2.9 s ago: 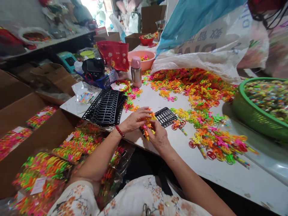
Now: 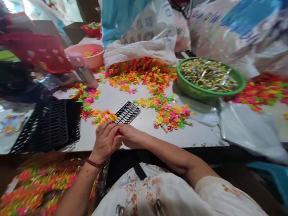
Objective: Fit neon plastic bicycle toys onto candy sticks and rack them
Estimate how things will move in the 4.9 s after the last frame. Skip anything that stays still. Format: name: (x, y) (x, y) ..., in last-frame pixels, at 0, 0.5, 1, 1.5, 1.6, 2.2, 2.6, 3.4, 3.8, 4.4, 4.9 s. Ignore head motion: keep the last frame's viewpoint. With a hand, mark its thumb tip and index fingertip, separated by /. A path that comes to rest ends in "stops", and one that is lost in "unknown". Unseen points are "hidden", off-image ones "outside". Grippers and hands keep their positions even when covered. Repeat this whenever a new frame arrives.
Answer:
black plastic slotted rack: (124, 116) (124, 119) (123, 118) (124, 117) (124, 116) (126, 122) (125, 121) (124, 120) (127, 120) (126, 122) (125, 122)
yellow red-wheeled bicycle candy stick: (160, 124) (161, 125) (125, 125) (119, 130) (120, 132) hidden hidden hidden hidden hidden hidden
orange yellow-wheeled bicycle candy stick: hidden hidden (146, 123) (146, 123) (146, 123) (147, 124) (121, 129) (118, 131) (118, 133) hidden hidden
orange bicycle candy stick: hidden hidden (154, 123) (154, 123) (154, 123) (135, 122) (120, 122) (122, 119) (122, 119) (127, 116) (129, 112)
left hand: (120, 135)/(122, 127) (119, 134)/(121, 131) (116, 135)/(115, 122) (118, 136)/(118, 122) (119, 135)/(122, 125) (117, 136)/(121, 127) (115, 137)/(114, 122) (117, 137)/(120, 124) (122, 138)/(125, 126) (121, 138)/(125, 128) (122, 135)/(124, 126)
right hand: (117, 135)/(114, 134) (165, 128)/(166, 131) (120, 131)/(122, 130) (119, 134)/(118, 134) (118, 133)/(117, 133) (153, 125)/(154, 127) (120, 135)/(122, 135) (120, 133)/(121, 135) (122, 135)/(119, 133) (133, 119)/(131, 121) (135, 119)/(133, 117)

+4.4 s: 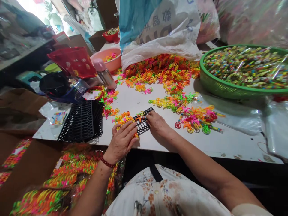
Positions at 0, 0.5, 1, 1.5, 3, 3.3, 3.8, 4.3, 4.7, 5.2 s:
black plastic slotted rack: (140, 123) (140, 122) (143, 120) (142, 120) (144, 120) (143, 120) (144, 118) (144, 117) (145, 117) (144, 121)
orange bicycle candy stick: (141, 117) (143, 113) (138, 127) (139, 132) hidden hidden hidden hidden hidden hidden
orange green-wheeled bicycle candy stick: hidden hidden hidden hidden hidden (161, 120) (138, 128) (137, 126) (144, 124) (162, 138)
left hand: (136, 138)/(140, 128) (137, 135)/(139, 126) (137, 136)/(134, 119) (139, 137)/(142, 126) (135, 128)/(139, 119) (136, 128)/(139, 120) (135, 127)/(137, 117) (135, 127)/(137, 119) (136, 128)/(136, 118) (166, 144)/(167, 135)
right hand: (147, 120)/(146, 121) (149, 120)/(147, 118) (137, 130)/(139, 133) (138, 134)/(137, 133) (169, 123)/(172, 113) (163, 126)/(162, 118) (141, 130)/(139, 131) (140, 130)/(141, 132) (145, 129)/(144, 130) (162, 154)/(159, 154)

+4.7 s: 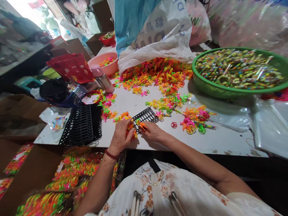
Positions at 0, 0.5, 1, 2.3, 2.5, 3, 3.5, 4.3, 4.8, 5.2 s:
orange green-wheeled bicycle candy stick: (141, 125) (157, 139) (154, 139) (156, 146) (156, 146) (155, 147) (158, 147) (158, 152) (152, 139) (151, 140)
small red toy wheel: (174, 125) (174, 125) hidden (162, 142) (162, 142) (160, 143) (164, 147) (163, 152) (158, 138) (158, 138)
left hand: (133, 130)/(133, 120) (160, 144)/(161, 135) (157, 140)/(155, 136) (160, 150)/(159, 145) (160, 149)/(158, 146) (161, 148)/(157, 147) (162, 150)/(162, 146) (160, 155)/(164, 151) (157, 143)/(153, 138) (154, 143)/(150, 137)
right hand: (142, 131)/(141, 131) (158, 153)/(155, 153) (174, 127)/(171, 123) (166, 149)/(162, 140) (166, 149)/(162, 140) (163, 148)/(158, 141) (169, 150)/(164, 143) (170, 158)/(162, 153) (162, 145)/(159, 143) (155, 153)/(155, 155)

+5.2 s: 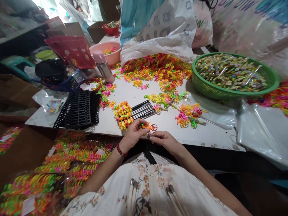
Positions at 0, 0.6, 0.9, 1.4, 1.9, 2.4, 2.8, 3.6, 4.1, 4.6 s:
orange green-wheeled bicycle candy stick: (148, 127) (138, 118) (135, 118) (136, 120) hidden hidden hidden hidden hidden hidden
small red toy wheel: (154, 127) (141, 121) (137, 120) hidden hidden hidden hidden hidden hidden hidden
pink yellow-wheeled bicycle candy stick: (158, 109) (158, 109) (158, 109) (158, 109) (157, 111) (146, 108) (141, 101) (132, 115) hidden hidden
yellow green-wheeled bicycle candy stick: hidden hidden hidden hidden hidden hidden hidden hidden (171, 101) (165, 96)
left hand: (150, 130)/(147, 125) (128, 122)/(134, 116) (128, 122)/(134, 116) (135, 122)/(139, 114) (132, 126)/(136, 115) (131, 113)/(132, 104) (131, 113)/(131, 101) (133, 116)/(134, 105) (134, 117)/(135, 107) (134, 118)/(138, 110)
right hand: (150, 138)/(150, 141) (136, 121)/(136, 122) (136, 120)/(133, 122) (134, 123)/(133, 121) (164, 111)/(161, 113) (149, 111)/(148, 111) (136, 106)/(137, 107) (131, 115)/(130, 113) (168, 99)/(170, 100) (165, 101)/(165, 98)

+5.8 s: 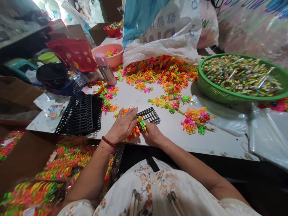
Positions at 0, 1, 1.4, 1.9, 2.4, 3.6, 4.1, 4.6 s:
pink green-wheeled bicycle candy stick: (180, 98) (157, 105) (147, 108) (139, 113) hidden hidden hidden hidden
pink green-wheeled bicycle candy stick: hidden hidden (180, 98) (180, 98) hidden (152, 116) (146, 118) (158, 118)

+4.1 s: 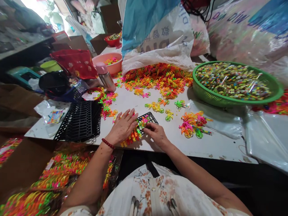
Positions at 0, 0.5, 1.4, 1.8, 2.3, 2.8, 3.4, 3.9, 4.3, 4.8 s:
black plastic slotted rack: (141, 124) (140, 124) (143, 122) (145, 125) (146, 127) (141, 128) (143, 126) (146, 127) (146, 126) (142, 128)
pink green-wheeled bicycle candy stick: (144, 122) (155, 123) (140, 131) (140, 135) stops
pink and yellow bicycle candy stick: hidden hidden hidden (199, 122) (186, 121) (146, 116) (138, 121) hidden hidden hidden
green bicycle candy stick: (198, 133) (198, 133) (198, 133) (198, 133) (198, 133) (198, 133) (198, 133) (197, 131) (187, 124) (154, 128)
left hand: (135, 123)/(138, 115) (135, 123)/(138, 115) (136, 125)/(139, 115) (142, 137)/(145, 126) (139, 134)/(143, 120) (137, 124)/(138, 112) (139, 126)/(141, 115) (139, 127)/(142, 115) (140, 127)/(142, 115) (138, 129)/(143, 119)
right hand: (144, 129)/(144, 129) (145, 128)/(148, 126) (142, 134)/(140, 134) (193, 128)/(188, 125) (186, 123)/(183, 122) (142, 120)/(143, 121) (141, 124)/(139, 122) (206, 134)/(201, 133) (188, 129)/(184, 127) (150, 130)/(149, 130)

